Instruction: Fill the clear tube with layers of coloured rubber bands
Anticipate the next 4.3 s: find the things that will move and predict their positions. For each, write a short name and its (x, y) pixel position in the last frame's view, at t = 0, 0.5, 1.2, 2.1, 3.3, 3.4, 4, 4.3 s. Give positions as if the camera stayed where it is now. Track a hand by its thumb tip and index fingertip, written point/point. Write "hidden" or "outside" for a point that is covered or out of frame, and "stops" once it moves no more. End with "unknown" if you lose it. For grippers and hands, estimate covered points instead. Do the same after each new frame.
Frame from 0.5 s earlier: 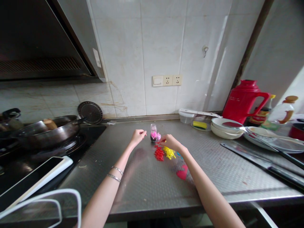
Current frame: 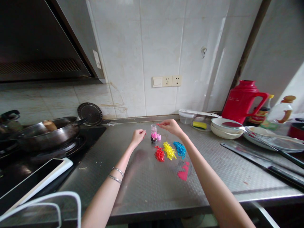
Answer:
bunch of red rubber bands: hidden hidden hidden (158, 148) (154, 122) (154, 122) (154, 124) hidden
left hand: (146, 131)/(146, 136) (146, 131)/(147, 136) (156, 145)/(155, 147) (159, 148)/(157, 150) (155, 124)/(154, 125) stops
right hand: (160, 126)/(159, 127) (157, 123)/(154, 124) (164, 131)/(161, 130) (168, 135)/(165, 134) stops

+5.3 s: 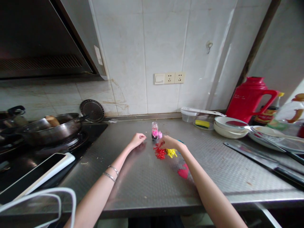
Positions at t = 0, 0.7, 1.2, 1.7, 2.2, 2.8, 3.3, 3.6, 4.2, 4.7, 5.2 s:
bunch of red rubber bands: (158, 148) (156, 142) (156, 129) (155, 119) (154, 123) hidden hidden hidden hidden hidden hidden
bunch of red rubber bands: hidden hidden hidden hidden hidden hidden (160, 153) (160, 152) (159, 147) (154, 121) (154, 122)
left hand: (146, 138)/(147, 140) (146, 139)/(147, 141) (145, 139)/(146, 141) (145, 139)/(146, 141) (145, 139)/(146, 141) (151, 142)/(150, 145) (162, 161)/(162, 152) (161, 156)/(160, 155) (159, 149)/(159, 149) (153, 123)/(153, 124) (153, 121)/(154, 122)
right hand: (162, 148)/(159, 149) (158, 143)/(157, 144) (158, 129)/(157, 130) (155, 118)/(155, 120) (155, 121)/(154, 122) (164, 127)/(163, 129) (165, 131)/(165, 133) stops

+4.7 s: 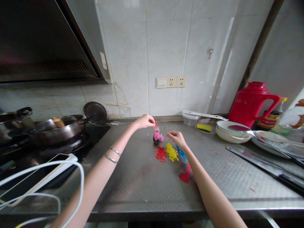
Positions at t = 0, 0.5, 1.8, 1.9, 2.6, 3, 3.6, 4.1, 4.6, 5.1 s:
red rubber band: hidden hidden hidden hidden hidden hidden (160, 140) (162, 133) (157, 125) hidden
red rubber band: hidden hidden hidden hidden hidden hidden (152, 143) (151, 143) (151, 143) (148, 137)
left hand: (155, 126)/(155, 127) (155, 124)/(156, 125) (150, 130)/(151, 131) (149, 138)/(150, 138) (151, 144)/(151, 144) (153, 144)/(153, 145) (153, 143)/(153, 144) (151, 142)/(152, 144) (150, 142)/(151, 144) (147, 138)/(148, 138)
right hand: (168, 134)/(167, 136) (168, 134)/(167, 136) (168, 136)/(166, 137) (168, 137)/(166, 137) (163, 138)/(160, 136) (163, 138)/(160, 138) (162, 138)/(160, 138) (166, 134)/(165, 134) (161, 125)/(160, 125) (166, 127)/(163, 126)

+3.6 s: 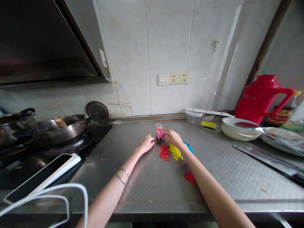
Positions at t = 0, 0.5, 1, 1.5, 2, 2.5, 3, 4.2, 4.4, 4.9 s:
red rubber band: (163, 138) (165, 131) (160, 123) hidden hidden hidden hidden hidden hidden hidden
red rubber band: (155, 142) (154, 141) (153, 142) (150, 135) (153, 127) (158, 122) hidden hidden hidden hidden
bunch of red rubber bands: hidden hidden hidden hidden hidden hidden hidden (162, 147) (162, 147) (162, 140)
left hand: (156, 142)/(156, 143) (154, 141)/(155, 143) (153, 141)/(154, 142) (150, 136)/(151, 137) (154, 126)/(154, 127) (158, 122)/(159, 122) (151, 129)/(152, 127) (148, 138)/(150, 137) stops
right hand: (165, 136)/(163, 136) (169, 132)/(168, 133) (164, 123)/(163, 123) (169, 125)/(166, 124) (171, 130)/(168, 129) (172, 131)/(168, 130) (168, 137)/(166, 137) (166, 148)/(164, 149) (166, 148)/(163, 148) (164, 142)/(163, 143)

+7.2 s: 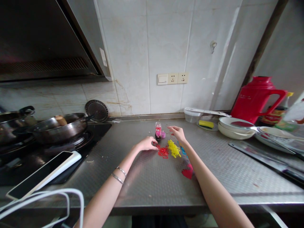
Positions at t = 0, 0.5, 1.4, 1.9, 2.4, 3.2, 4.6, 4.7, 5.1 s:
bunch of red rubber bands: (158, 146) (158, 147) (151, 129) (158, 122) (159, 123) hidden hidden hidden hidden
bunch of red rubber bands: hidden hidden hidden hidden hidden hidden (162, 148) (162, 147) (163, 136)
left hand: (158, 150)/(159, 145) (159, 148)/(160, 148) (152, 128)/(152, 129) (157, 121)/(158, 122) (159, 123)/(160, 123) (156, 125)/(155, 127) (157, 147)/(158, 149) (157, 146)/(157, 149) (155, 145)/(155, 146)
right hand: (169, 128)/(167, 128) (170, 129)/(168, 130) (169, 129)/(166, 130) (168, 130)/(166, 131) (167, 130)/(165, 131) (167, 136)/(165, 136) (167, 147)/(163, 149) (167, 146)/(162, 148) (164, 136)/(162, 136)

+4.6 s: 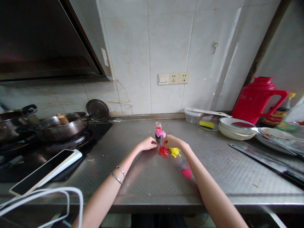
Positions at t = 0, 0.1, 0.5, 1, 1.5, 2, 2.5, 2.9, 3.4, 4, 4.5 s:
bunch of red rubber bands: (162, 148) (162, 147) (163, 135) (162, 119) (159, 121) (159, 122) (159, 122) hidden hidden hidden hidden
left hand: (157, 147)/(158, 148) (157, 146)/(157, 148) (155, 144)/(155, 146) (155, 144)/(153, 146) (155, 143)/(154, 146) (154, 143)/(154, 146) (154, 143)/(154, 146) (154, 143)/(154, 146) (162, 151)/(162, 148) (163, 151)/(164, 151) (162, 148)/(163, 148)
right hand: (167, 147)/(163, 148) (167, 145)/(162, 147) (164, 136)/(162, 136) (162, 120)/(162, 119) (159, 121)/(158, 121) (159, 122)/(158, 121) (160, 122)/(159, 122) (161, 121)/(159, 122) (167, 127)/(165, 128) (169, 130)/(166, 131) (169, 130)/(166, 130)

